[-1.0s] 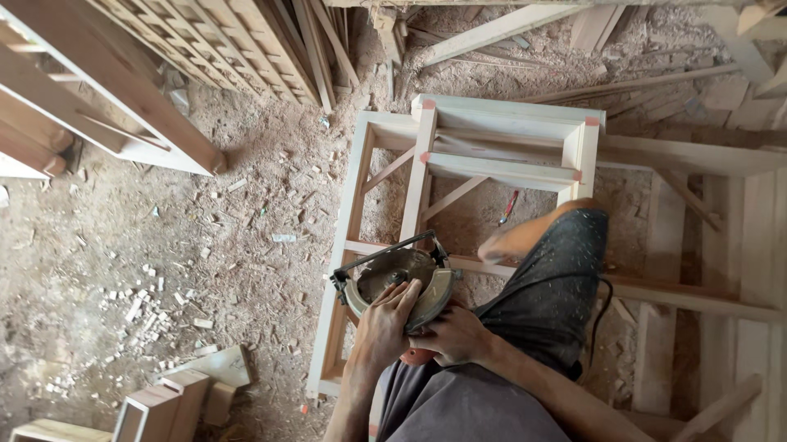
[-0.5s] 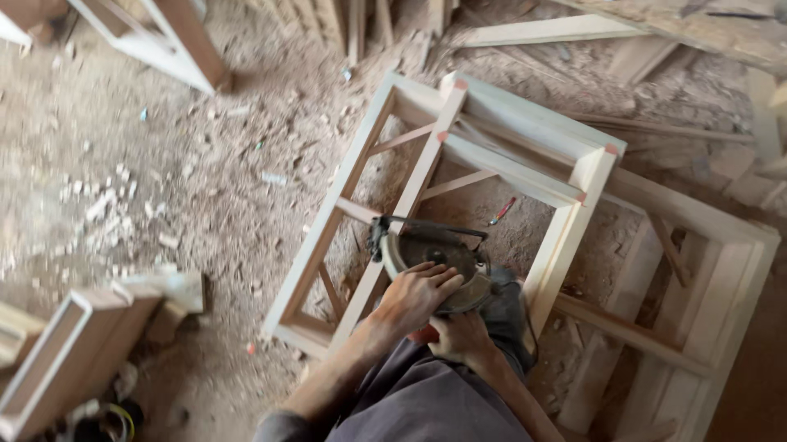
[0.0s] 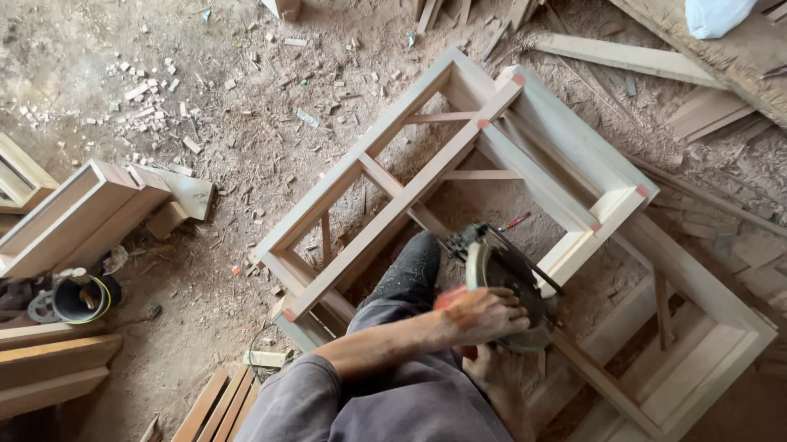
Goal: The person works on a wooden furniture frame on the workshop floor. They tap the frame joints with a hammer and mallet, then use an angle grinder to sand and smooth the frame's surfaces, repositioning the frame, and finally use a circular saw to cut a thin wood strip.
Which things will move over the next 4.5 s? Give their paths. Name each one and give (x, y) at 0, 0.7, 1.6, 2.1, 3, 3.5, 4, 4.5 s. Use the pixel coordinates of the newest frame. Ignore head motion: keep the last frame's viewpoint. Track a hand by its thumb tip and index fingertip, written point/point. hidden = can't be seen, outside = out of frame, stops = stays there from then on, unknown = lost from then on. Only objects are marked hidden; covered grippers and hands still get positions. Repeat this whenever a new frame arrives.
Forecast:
circular saw with red motor housing: (502, 295) (535, 341) (542, 259) (524, 266) (549, 290) (531, 233) (499, 100) (481, 116)
left hand: (504, 333)/(524, 319) (516, 375)/(553, 371) (519, 262)/(556, 276) (498, 265)/(542, 272) (512, 290)/(567, 297) (508, 234)/(552, 248) (504, 86)/(521, 89) (483, 99)/(499, 96)
right hand: (462, 348)/(472, 335) (480, 374)/(490, 356) (489, 273)/(502, 254) (470, 283)/(481, 267) (496, 309)/(505, 288) (472, 248)/(485, 240) (486, 89)/(504, 85) (475, 92)/(503, 90)

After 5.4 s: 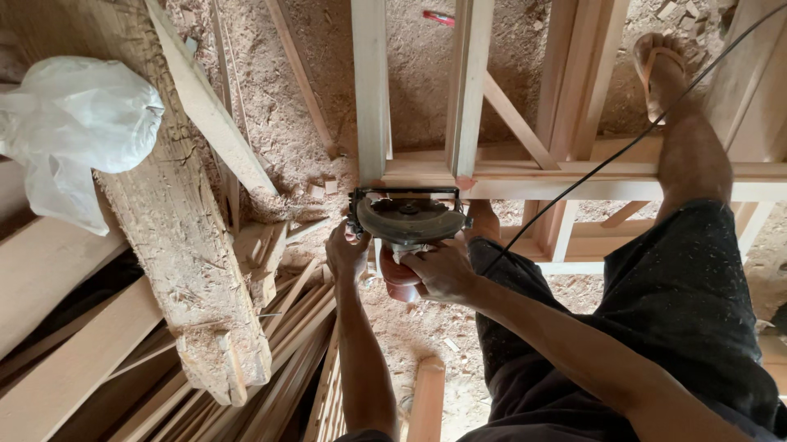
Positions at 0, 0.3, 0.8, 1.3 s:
circular saw with red motor housing: (409, 232) (404, 230) (396, 230) (380, 229)
left hand: (373, 232)/(345, 221) (369, 232)/(341, 221) (363, 233)/(334, 221) (346, 232)/(320, 219)
right hand: (414, 278)/(401, 260) (411, 281)/(393, 259) (402, 280)/(387, 263) (385, 283)/(359, 255)

